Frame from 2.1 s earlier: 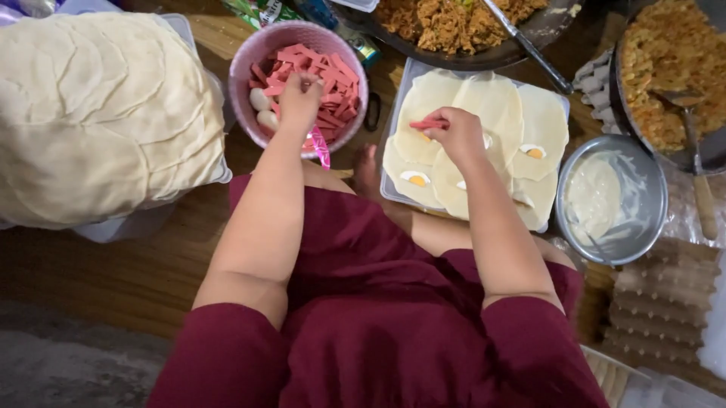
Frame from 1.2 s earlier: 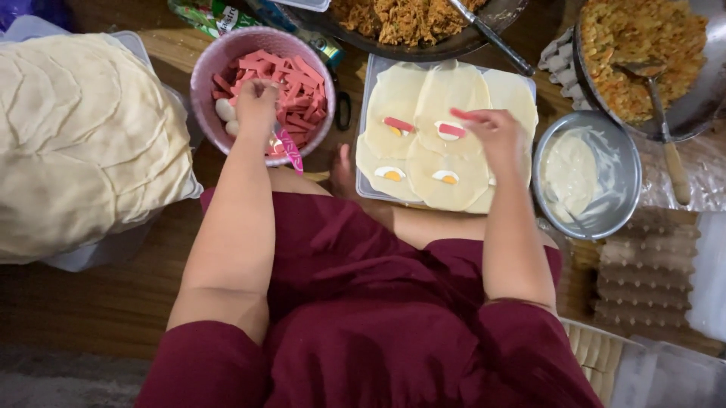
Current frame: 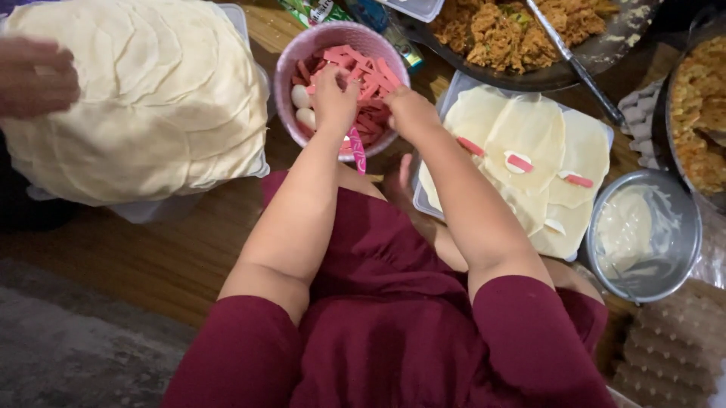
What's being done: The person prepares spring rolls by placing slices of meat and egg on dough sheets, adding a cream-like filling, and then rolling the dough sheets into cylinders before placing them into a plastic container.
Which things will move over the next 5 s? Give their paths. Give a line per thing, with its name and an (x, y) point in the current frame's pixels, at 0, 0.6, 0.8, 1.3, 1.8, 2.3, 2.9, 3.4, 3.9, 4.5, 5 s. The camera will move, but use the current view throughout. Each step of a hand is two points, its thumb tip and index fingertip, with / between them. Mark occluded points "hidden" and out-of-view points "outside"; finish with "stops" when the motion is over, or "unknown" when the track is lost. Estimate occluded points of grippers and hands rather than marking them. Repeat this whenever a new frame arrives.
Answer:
pink sausage strip: hidden (454, 158) (454, 191) (450, 199) (440, 195) stops
pink sausage strip: hidden (462, 161) (462, 194) (501, 216) (507, 219) stops
pink sausage strip: hidden hidden hidden (510, 229) (519, 233) (574, 243) (553, 239) stops
pink plastic bowl of sausage strips and eggs: (341, 91) (341, 91) (341, 91) (341, 91) (341, 91) (341, 91) (341, 91) (341, 91) (317, 86) (284, 76) (271, 70)
left hand: (354, 85)/(348, 78) (457, 169)/(458, 159) (458, 195)/(458, 189) (457, 206)/(459, 197) (459, 181)/(458, 170) (457, 171)/(456, 160) (384, 94)/(391, 85) (303, 121)/(287, 124) (272, 125)/(268, 125) (252, 127)/(244, 127) (244, 125)/(239, 120)
right hand: (399, 119)/(394, 116) (476, 174)/(480, 162) (477, 204)/(476, 195) (526, 226)/(523, 219) (535, 228)/(541, 223) (595, 245)/(586, 243) (619, 240)/(623, 260) (398, 140)/(399, 140) (385, 111)/(390, 118) (341, 93)/(342, 99) (414, 83)/(391, 76)

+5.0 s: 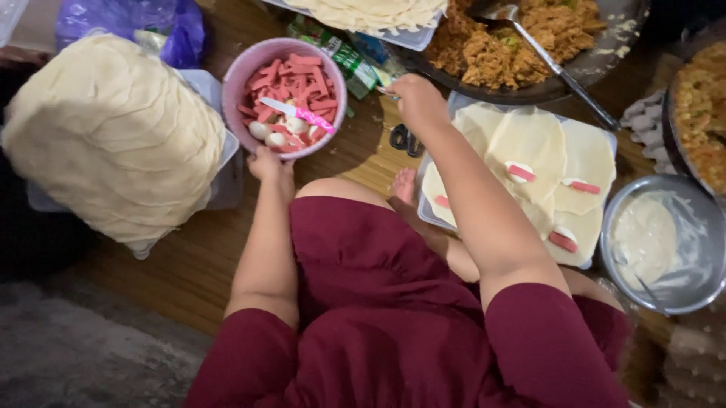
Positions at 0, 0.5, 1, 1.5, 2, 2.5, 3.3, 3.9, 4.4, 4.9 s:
pink plastic bowl of sausage strips and eggs: (285, 99) (275, 63) (288, 70) stops
metal spoon: (643, 288) (646, 282) (648, 277) (651, 271) (643, 255) (634, 237) (641, 241) (636, 243) (651, 247) (646, 224)
left hand: (262, 148)/(258, 144) (279, 105)/(274, 96) (254, 130)/(252, 135) (373, 125)/(370, 125) (374, 119)/(362, 118) (362, 116)/(359, 119) (365, 116)/(360, 116) (371, 115)/(364, 118) stops
right hand: (408, 99)/(387, 94) (402, 114)/(402, 77) (686, 280)/(673, 282) (669, 294)/(671, 289) (649, 279)/(634, 276) (640, 269)/(633, 267) (658, 263)/(650, 259) (645, 276)/(636, 271) (665, 283)/(661, 279) (640, 253)/(627, 248)

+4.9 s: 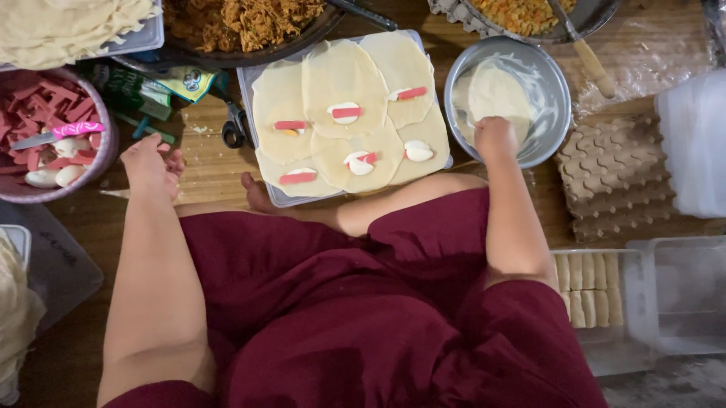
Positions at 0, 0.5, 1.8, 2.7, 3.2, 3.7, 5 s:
metal spoon: (458, 104) (442, 85) (438, 105) (489, 105) (472, 132) (470, 133) (321, 153)
right hand: (484, 128)/(475, 129) (462, 114)/(464, 107) (455, 135)/(455, 129) (508, 121)/(502, 121) (490, 151)/(481, 149) (486, 142)/(479, 144) (352, 172)/(349, 167)

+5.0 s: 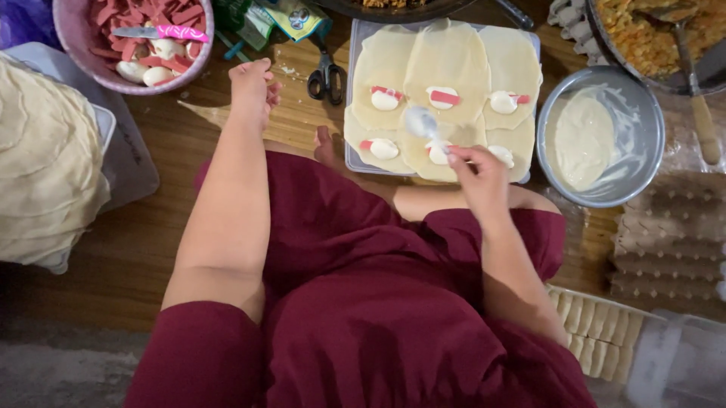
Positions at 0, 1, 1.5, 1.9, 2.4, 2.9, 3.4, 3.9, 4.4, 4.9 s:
metal spoon: (425, 128) (510, 143) (565, 162) (518, 142) (476, 153) (484, 147) (540, 105) (546, 95) (485, 85) (485, 86)
right hand: (451, 156)/(447, 150) (527, 174)/(525, 173) (573, 182)/(571, 180) (538, 174)/(537, 168) (497, 178)/(495, 174) (506, 177)/(504, 170) (556, 135)/(556, 134) (559, 132)/(559, 125) (506, 119)/(506, 112) (503, 118)/(501, 114)

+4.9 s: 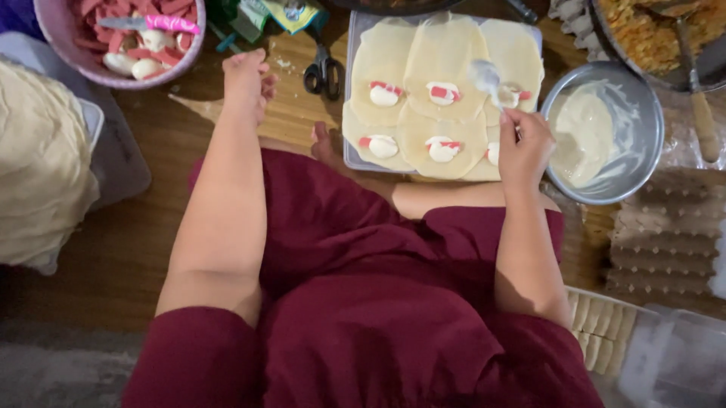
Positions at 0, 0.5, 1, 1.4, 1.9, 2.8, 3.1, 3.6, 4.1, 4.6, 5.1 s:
metal spoon: (489, 83) (411, 84) (399, 126) (474, 114) (579, 175) stops
square plastic tray lined with dough sheets: (442, 96) (442, 96) (442, 96) (442, 96) (442, 96) (434, 101) (423, 101) stops
thin dough sheet: (447, 67) (447, 67) (447, 67) (447, 67) (447, 67) (447, 67) (447, 67) (447, 67) (428, 57) stops
left hand: (261, 51)/(254, 56) (260, 55)/(252, 62) (261, 53)/(254, 60) (260, 56)/(255, 63) (258, 58)/(251, 65) (359, 78)/(338, 81) (355, 89)/(313, 57) (401, 110)/(399, 104) (411, 97)/(404, 86) (417, 86)/(404, 71) (401, 76)/(393, 76)
right hand: (507, 116)/(506, 112) (435, 119)/(431, 108) (422, 157)/(419, 151) (498, 154)/(492, 147) (592, 196)/(592, 203) (531, 149)/(524, 175) (508, 155)/(515, 180) (441, 124)/(442, 122) (455, 85)/(457, 82) (443, 78)/(446, 76) (431, 92)/(429, 89)

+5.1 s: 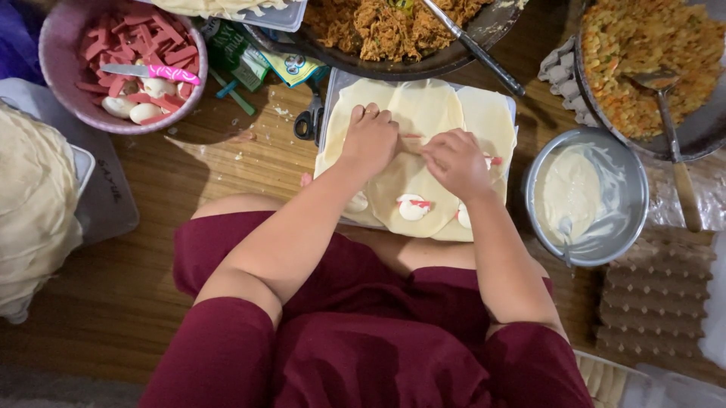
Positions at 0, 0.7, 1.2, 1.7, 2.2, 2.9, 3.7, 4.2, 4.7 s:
thin dough sheet: (422, 118) (417, 116) (419, 116) (435, 123) (434, 121) (434, 122) (440, 109) (445, 101) (445, 95)
left hand: (397, 137)/(389, 136) (391, 134)/(387, 137) (394, 137)/(382, 142) (414, 151)/(417, 147) (418, 156)/(418, 151) (414, 158)/(415, 141) (425, 121)/(414, 117) (424, 108)/(423, 107) (417, 101)/(425, 90)
right hand: (426, 155)/(424, 152) (412, 154)/(409, 133) (409, 155)/(404, 145) (463, 165)/(465, 159) (441, 155)/(440, 150) (431, 163)/(433, 143) (441, 133)/(443, 128) (445, 112)/(444, 107) (444, 113)/(444, 97)

